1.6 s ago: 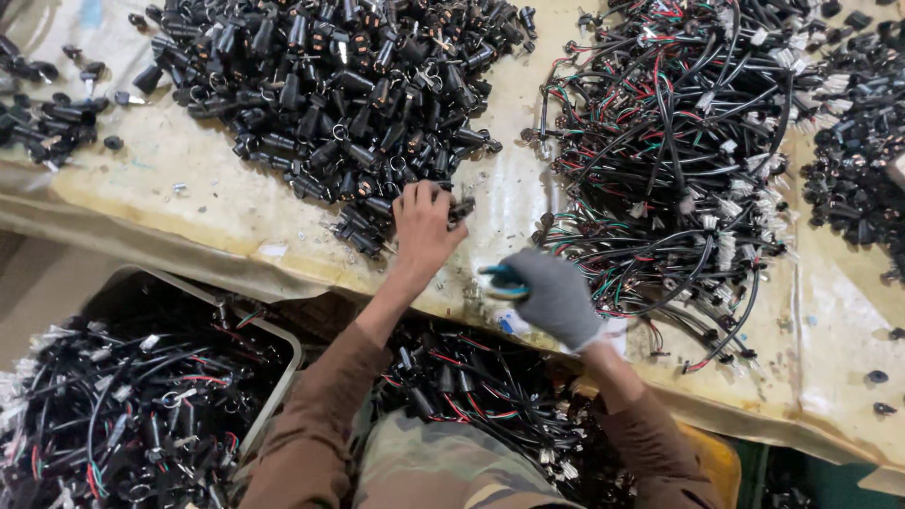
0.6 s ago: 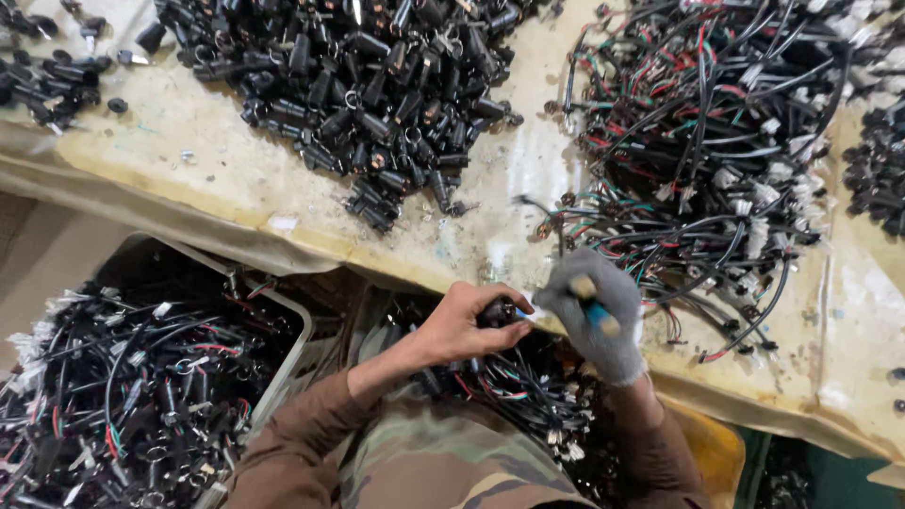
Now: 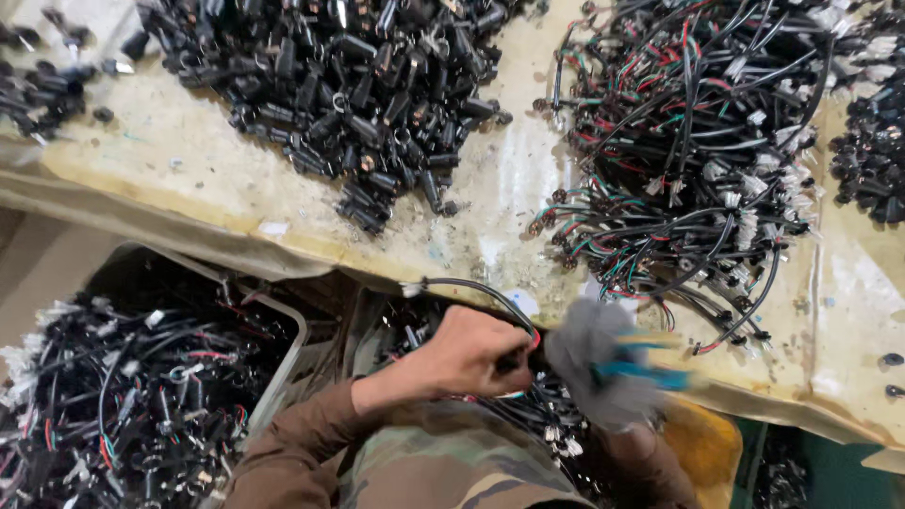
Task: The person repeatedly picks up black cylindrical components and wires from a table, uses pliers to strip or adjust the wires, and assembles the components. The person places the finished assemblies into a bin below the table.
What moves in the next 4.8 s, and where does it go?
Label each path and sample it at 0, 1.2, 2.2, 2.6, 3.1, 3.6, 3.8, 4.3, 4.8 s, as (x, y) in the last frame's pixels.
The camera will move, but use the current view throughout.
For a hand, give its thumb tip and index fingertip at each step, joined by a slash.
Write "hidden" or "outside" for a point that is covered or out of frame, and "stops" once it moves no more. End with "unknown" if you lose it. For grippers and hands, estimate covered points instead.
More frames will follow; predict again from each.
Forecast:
teal-handled pliers: (633, 365) (529, 258) (593, 239) (566, 310) (531, 319) (627, 379) (619, 328) (548, 225) (521, 259)
black cylindrical switch: hidden hidden (472, 266) (497, 292) (484, 325) (511, 397) (519, 377) hidden hidden
black cable with connector: hidden hidden hidden (511, 227) (566, 292) (554, 321) (573, 293) (504, 393) hidden
black cylindrical switch: hidden hidden hidden hidden hidden hidden hidden (457, 141) (471, 120)
left hand: (524, 372)/(525, 350) (464, 208)/(464, 182) (461, 259)/(480, 259) (502, 313)/(508, 304) (500, 354)/(491, 329) (530, 415)/(533, 387) (531, 396)/(538, 370) (441, 416)/(512, 397) (474, 146)/(467, 137)
right hand: (576, 348)/(581, 355) (519, 265)/(530, 252) (562, 227)/(571, 222) (540, 314)/(549, 298) (499, 326)/(512, 310) (614, 383)/(579, 392) (607, 351)/(575, 360) (553, 221)/(554, 210) (511, 268)/(522, 254)

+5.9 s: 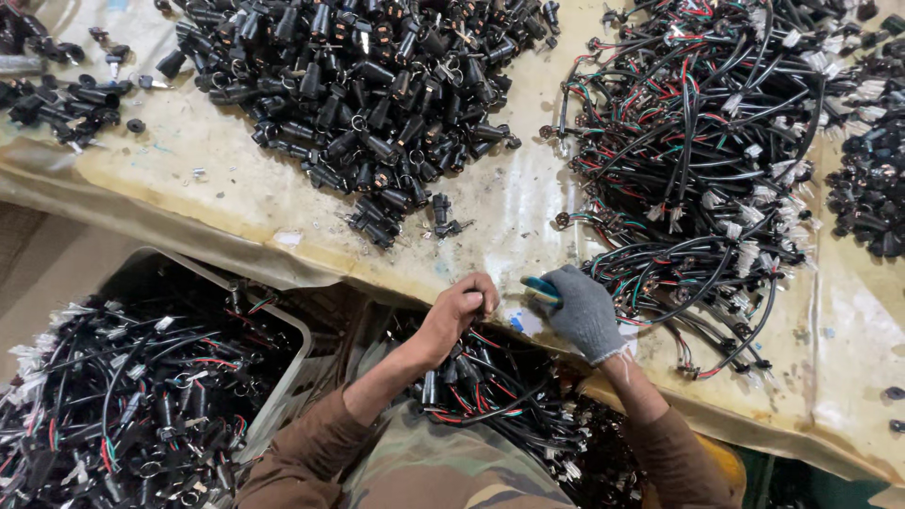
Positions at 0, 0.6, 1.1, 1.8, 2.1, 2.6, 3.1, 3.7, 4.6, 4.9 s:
teal-handled pliers: (540, 291) (747, 303) (594, 331) (642, 369) (626, 372) (626, 240) (560, 218) (647, 309) (515, 289) (520, 284)
black cylindrical switch: (475, 298) (477, 311) (499, 331) (531, 412) (529, 389) hidden hidden hidden hidden hidden
black cable with connector: hidden (648, 266) (590, 265) (551, 316) (557, 298) (552, 429) hidden hidden hidden hidden
black cylindrical switch: hidden hidden hidden hidden hidden hidden hidden (493, 192) (510, 338) (499, 327)
left hand: (477, 293)/(486, 306) (477, 302)/(487, 312) (514, 355)/(518, 336) (542, 428)/(535, 402) (531, 410)/(520, 386) (488, 422)/(523, 407) (516, 167)/(524, 139) (482, 219)/(502, 195) (511, 332)/(520, 341) (508, 343)/(513, 332)
right hand: (533, 304)/(542, 287) (667, 269)/(677, 272) (546, 331)/(550, 311) (659, 372)/(614, 382) (613, 368)/(588, 378) (611, 238)/(635, 232) (548, 212)/(562, 209) (580, 288)/(583, 279) (513, 303)/(523, 272) (507, 298)/(525, 278)

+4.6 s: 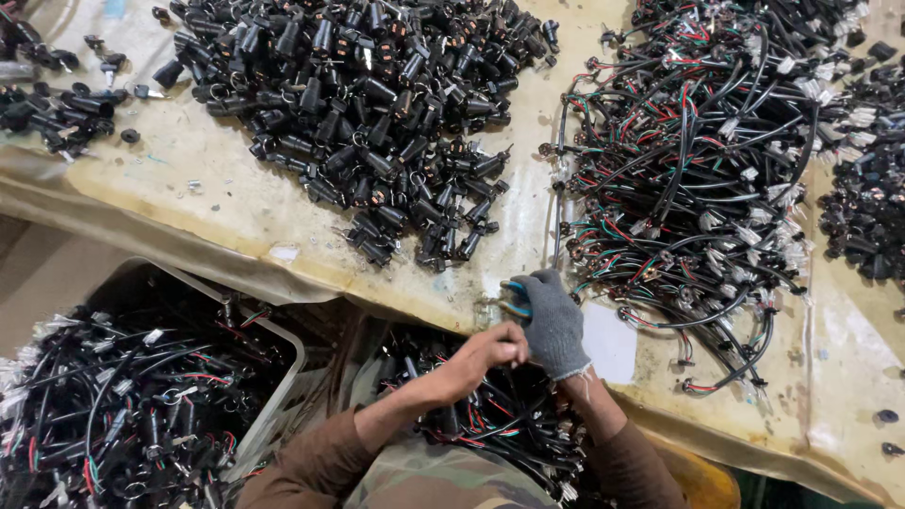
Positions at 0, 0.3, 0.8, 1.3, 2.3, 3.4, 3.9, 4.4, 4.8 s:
teal-handled pliers: (513, 298) (518, 294) (547, 374) (657, 403) (626, 211) (518, 296) (534, 297) (596, 370) (550, 372)
black cylindrical switch: (509, 348) (498, 336) (496, 375) (524, 410) hidden hidden hidden hidden hidden
black cable with connector: (557, 233) (555, 233) (504, 296) (525, 328) (514, 407) hidden hidden hidden hidden
black cable with connector: hidden hidden hidden hidden hidden hidden hidden (577, 275) (560, 301)
left hand: (511, 342)/(519, 351) (508, 353)/(512, 342) (508, 399)/(508, 379) (534, 423)/(533, 401) (470, 432)/(497, 397) (494, 329)/(504, 339) (483, 329)/(498, 337) (486, 323)/(505, 329) (488, 326)/(501, 330)
right hand: (511, 313)/(520, 281) (505, 308)/(523, 288) (525, 382)/(532, 368) (645, 398)/(611, 398) (620, 205)/(633, 208) (526, 306)/(529, 281) (524, 297)/(542, 295) (538, 355)/(557, 342) (511, 369)/(525, 357)

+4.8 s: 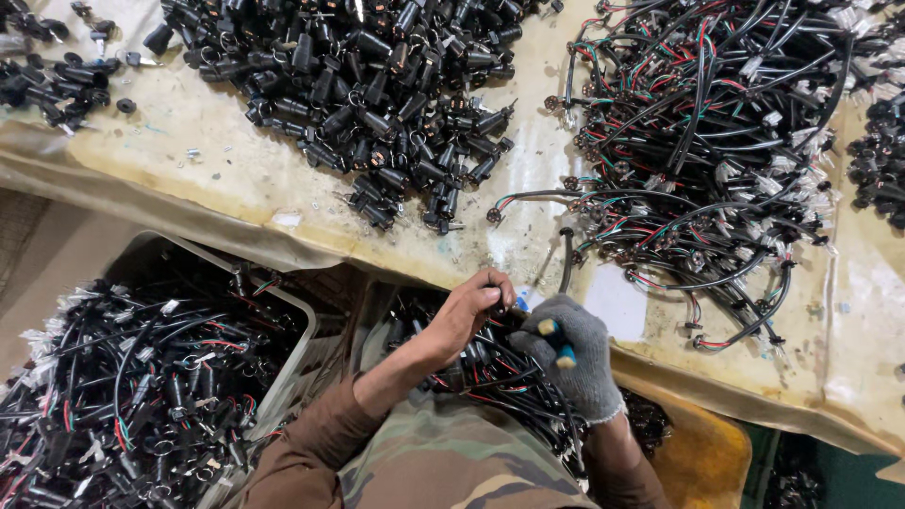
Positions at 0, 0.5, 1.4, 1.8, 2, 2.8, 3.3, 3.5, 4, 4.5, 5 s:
teal-handled pliers: (556, 342) (534, 343) (545, 321) (641, 375) (622, 387) (503, 263) (505, 263) (507, 266) (530, 260) (569, 308) (552, 320)
black cylindrical switch: (502, 311) (495, 310) (495, 322) (526, 407) (521, 388) hidden hidden hidden hidden hidden hidden
black cable with connector: (567, 269) (557, 270) (513, 258) (522, 312) (514, 301) hidden hidden hidden hidden hidden hidden
black cylindrical switch: hidden hidden hidden hidden hidden hidden hidden (455, 178) (479, 231) (490, 291) (478, 284)
black cable with connector: hidden hidden hidden hidden hidden (567, 214) (567, 214) (567, 214) (574, 223) (503, 231) (503, 248)
left hand: (491, 295)/(506, 300) (488, 295)/(502, 300) (513, 351)/(508, 327) (542, 420)/(539, 396) (540, 412)/(539, 389) (467, 211)/(443, 199) (461, 205)/(455, 186) (467, 201)/(462, 187) (477, 211)/(494, 217) (494, 276)/(500, 289) (482, 275)/(489, 280)
right hand: (515, 339)/(529, 328) (499, 343)/(514, 331) (510, 326)/(524, 311) (653, 410)/(602, 406) (595, 394)/(576, 396) (504, 267)/(512, 252) (510, 278)/(505, 251) (515, 279)/(510, 250) (519, 262)/(530, 249) (525, 303)/(541, 289) (515, 321)/(524, 313)

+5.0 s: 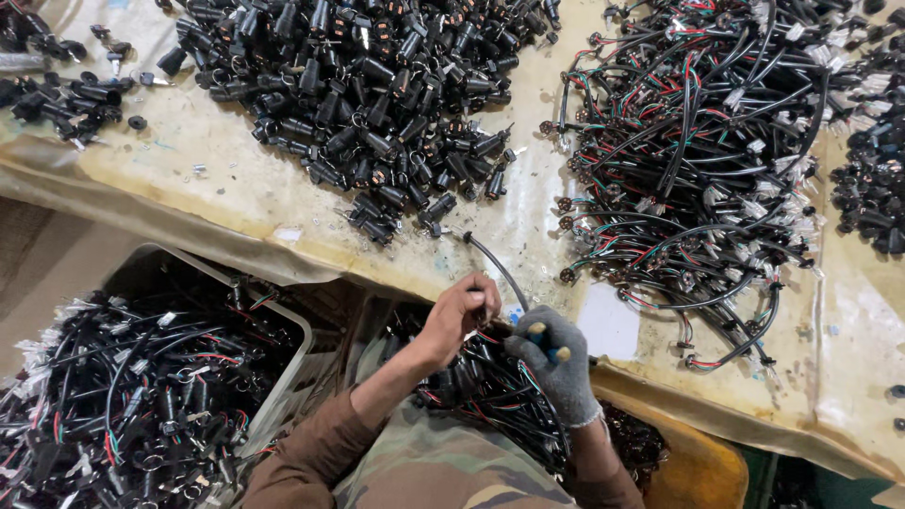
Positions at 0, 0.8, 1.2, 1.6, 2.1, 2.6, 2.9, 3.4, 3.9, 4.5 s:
teal-handled pliers: (549, 342) (534, 349) (638, 404) (668, 435) (581, 233) (527, 285) (526, 286) (552, 279) (548, 359) (640, 392)
black cylindrical switch: (477, 305) (494, 351) (522, 417) (527, 432) hidden hidden hidden hidden hidden hidden
black cable with connector: (502, 271) (512, 284) (528, 326) (530, 333) (521, 419) hidden hidden hidden hidden hidden
black cylindrical switch: (495, 184) (495, 184) (495, 184) (495, 184) (495, 184) (495, 184) (506, 191) (504, 298) (508, 359) (521, 407)
black cable with connector: hidden hidden hidden hidden hidden hidden hidden hidden (540, 254) (575, 316)
left hand: (481, 297)/(488, 302) (510, 373)/(505, 351) (540, 443)/(539, 412) (541, 450)/(538, 422) (464, 426)/(497, 408) (509, 230)/(499, 208) (516, 201)/(507, 184) (489, 277)/(517, 296) (516, 382)/(521, 356) (530, 422)/(523, 402)
right hand: (513, 343)/(522, 336) (514, 339)/(525, 327) (648, 415)/(608, 419) (649, 449)/(612, 447) (569, 245)/(576, 228) (522, 293)/(534, 280) (536, 298)/(539, 270) (548, 285)/(557, 272) (543, 368)/(541, 342) (636, 398)/(599, 390)

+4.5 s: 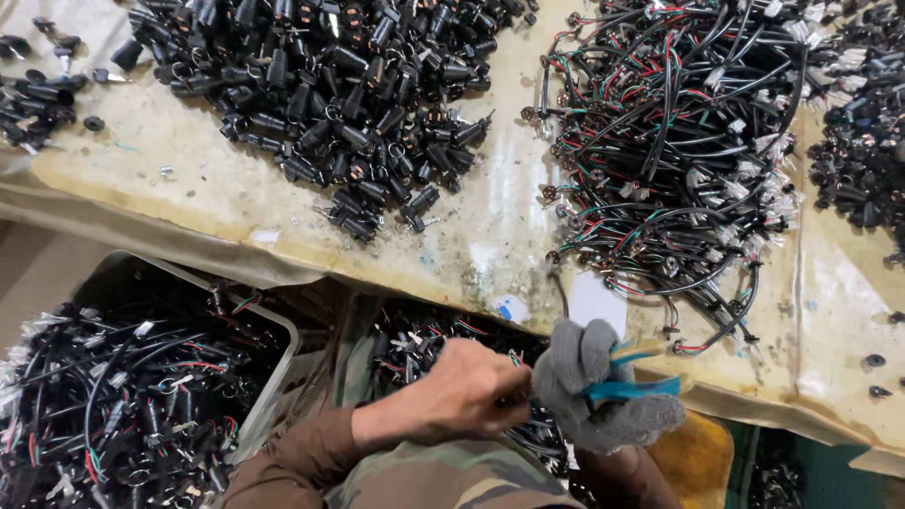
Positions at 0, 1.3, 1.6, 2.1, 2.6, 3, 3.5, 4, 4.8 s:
teal-handled pliers: (629, 375) (552, 279) (546, 281) (708, 268) (539, 346) (624, 362) (633, 354) (580, 265) (529, 272)
black cylindrical switch: (471, 133) (482, 127) (476, 173) (491, 280) (495, 350) (514, 391) (514, 404) hidden hidden
black cable with connector: hidden hidden hidden (622, 272) (486, 272) (506, 301) (505, 311) (509, 419) hidden
black cylindrical switch: hidden hidden hidden hidden (476, 139) (476, 139) (476, 139) (476, 139) (495, 154)
left hand: (522, 407)/(514, 388) (481, 137)/(476, 120) (485, 190)/(486, 152) (486, 269)/(504, 244) (505, 372)/(501, 349) (519, 399)/(521, 381) (526, 417)/(526, 392) (450, 439)/(492, 419) (507, 168)/(496, 145)
right hand: (626, 381)/(589, 374) (536, 282)/(552, 273) (548, 303)/(557, 272) (652, 248)/(646, 251) (504, 346)/(510, 329) (645, 373)/(595, 368) (629, 347)/(593, 368) (571, 261)/(579, 248) (531, 295)/(538, 265)

